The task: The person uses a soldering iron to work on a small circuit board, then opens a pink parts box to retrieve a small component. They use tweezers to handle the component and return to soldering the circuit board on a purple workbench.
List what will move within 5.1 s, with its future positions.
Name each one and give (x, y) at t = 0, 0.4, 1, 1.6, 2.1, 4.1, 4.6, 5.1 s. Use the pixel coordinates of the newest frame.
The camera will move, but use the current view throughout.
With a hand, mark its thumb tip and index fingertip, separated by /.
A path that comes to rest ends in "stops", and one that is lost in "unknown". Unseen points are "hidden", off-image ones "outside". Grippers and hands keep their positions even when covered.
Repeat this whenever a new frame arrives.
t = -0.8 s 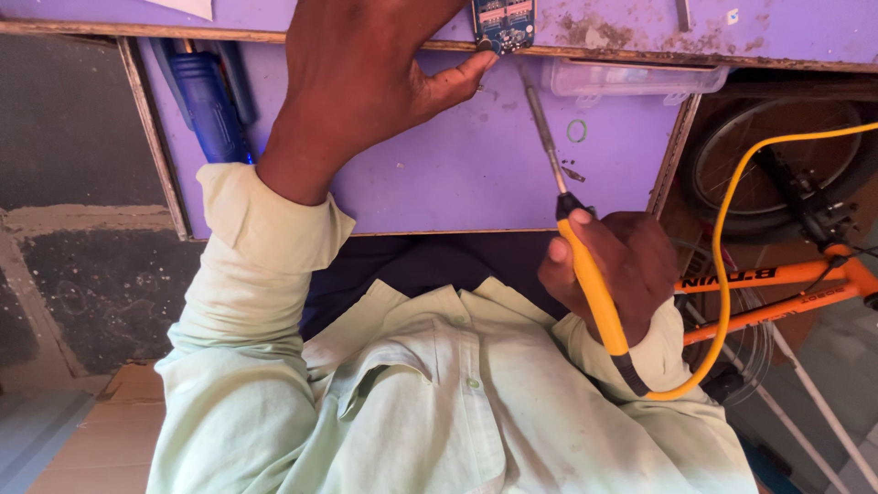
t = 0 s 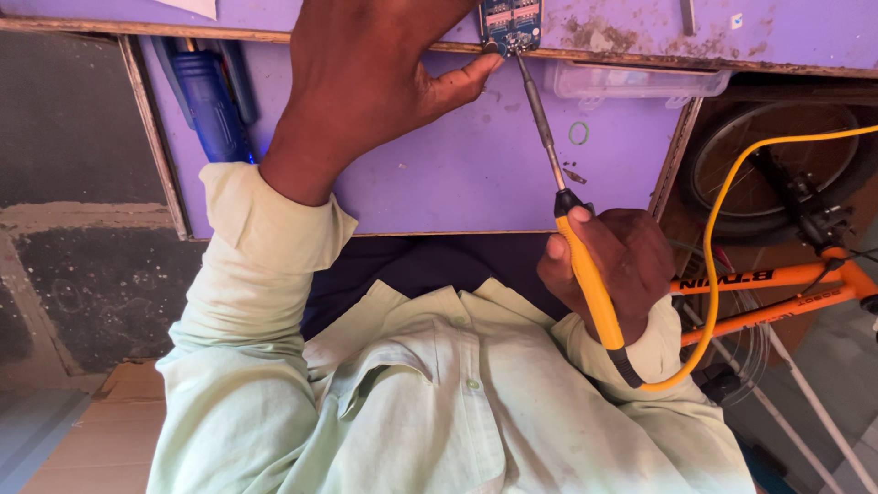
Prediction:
yellow soldering iron: (579, 251) (578, 251) (579, 250) (580, 251) (576, 250) (732, 178) (753, 179) (688, 212)
left hand: (478, 70)/(474, 6) (476, 71)/(473, 6) (478, 73)/(473, 7) (478, 70)/(474, 9) (478, 73)/(475, 10) outside unknown
right hand: (558, 233)/(579, 212) (558, 233)/(578, 211) (558, 230)/(577, 212) (559, 234)/(579, 212) (555, 231)/(574, 213) (779, 173)/(747, 200) (782, 182)/(757, 151) (668, 191)/(694, 170)

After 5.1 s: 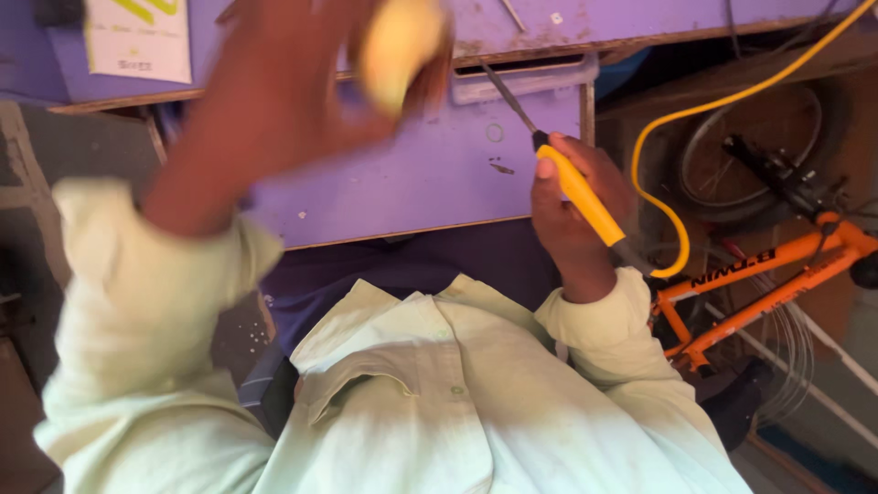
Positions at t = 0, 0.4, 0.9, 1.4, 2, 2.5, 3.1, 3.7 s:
yellow soldering iron: (562, 170) (553, 173) (482, 246) (432, 238) (432, 252) (434, 241) (504, 200) (474, 267)
round brass soldering tip cleaner: hidden (363, 176) (365, 162) (371, 161) (372, 159) (372, 156) (386, 160) (385, 158)
right hand: (540, 157)/(556, 137) (530, 162)/(549, 142) (466, 239)/(469, 219) (416, 229)/(399, 211) (422, 245)/(408, 225) (425, 245)/(408, 223) (487, 181)/(478, 180) (453, 251)/(434, 233)

